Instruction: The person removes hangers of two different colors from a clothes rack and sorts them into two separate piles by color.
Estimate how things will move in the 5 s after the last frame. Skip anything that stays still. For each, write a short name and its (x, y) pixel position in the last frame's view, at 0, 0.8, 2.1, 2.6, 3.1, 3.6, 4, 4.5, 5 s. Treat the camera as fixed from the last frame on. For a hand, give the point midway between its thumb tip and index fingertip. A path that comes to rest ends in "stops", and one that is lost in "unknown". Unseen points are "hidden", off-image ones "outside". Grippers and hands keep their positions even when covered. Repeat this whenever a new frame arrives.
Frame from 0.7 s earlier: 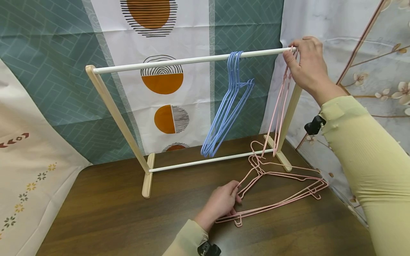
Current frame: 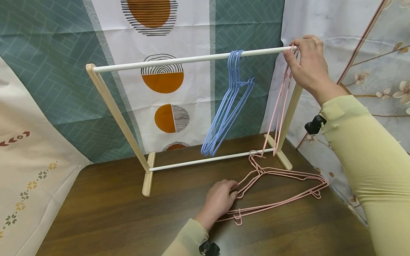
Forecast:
blue wire hanger: (224, 111) (224, 111) (224, 111) (224, 111) (225, 109) (213, 105) (191, 106) (166, 126) (147, 156)
left hand: (235, 190) (225, 190) (200, 153) (204, 125) (213, 123) (194, 119) (169, 125) (137, 147) (111, 176)

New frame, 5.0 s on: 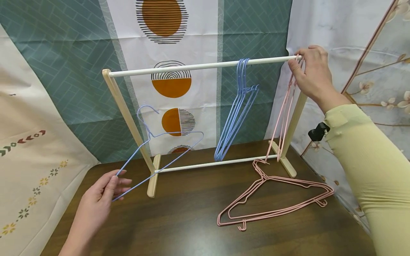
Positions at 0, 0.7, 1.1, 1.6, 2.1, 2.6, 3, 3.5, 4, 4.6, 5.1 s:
blue wire hanger: (155, 156) (142, 191) (131, 211) (127, 221) stops
left hand: (120, 175) (100, 207) (85, 221) (82, 226) (86, 222) (116, 194) (149, 168) (184, 147) (208, 133) (222, 129) (218, 125)

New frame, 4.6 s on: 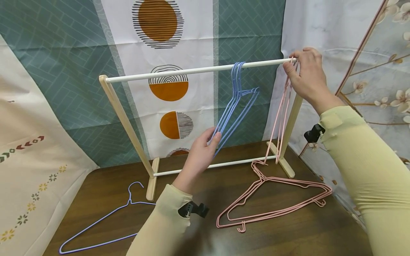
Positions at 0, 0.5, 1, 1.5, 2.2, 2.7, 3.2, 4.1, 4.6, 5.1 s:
blue wire hanger: (230, 118) (227, 115) (214, 113) (190, 116) (163, 139) (151, 168) (139, 190) (120, 216) (123, 219) (124, 219)
left hand: (219, 131) (215, 127) (201, 125) (175, 134) (139, 160) (124, 184) (107, 203) (77, 225) (83, 226) unknown

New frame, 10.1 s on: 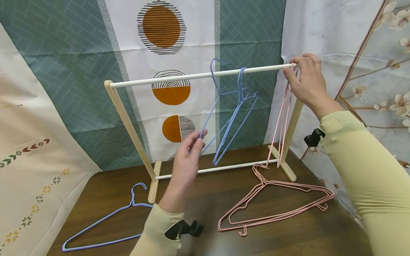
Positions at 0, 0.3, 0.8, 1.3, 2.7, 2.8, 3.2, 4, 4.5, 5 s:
blue notched wire hanger: (218, 119) (207, 120) (186, 128) (176, 138) (143, 197) (141, 201) (134, 210) (125, 220) (122, 223) (122, 223)
left hand: (202, 136) (189, 139) (163, 149) (148, 159) (99, 211) (95, 213) (85, 220) (78, 226) (82, 220) (94, 199)

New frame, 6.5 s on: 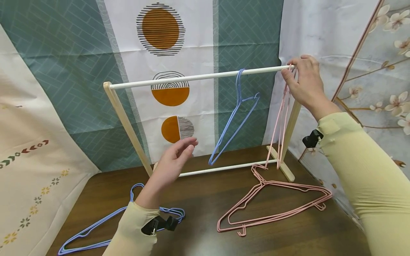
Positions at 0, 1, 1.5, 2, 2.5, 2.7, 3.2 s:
blue wire hanger: (234, 126) (235, 125) (232, 124) (223, 119) (208, 120) (198, 125) (179, 137)
left hand: (193, 144) (228, 133) (224, 130) (214, 127) (195, 132) (185, 137) (164, 151)

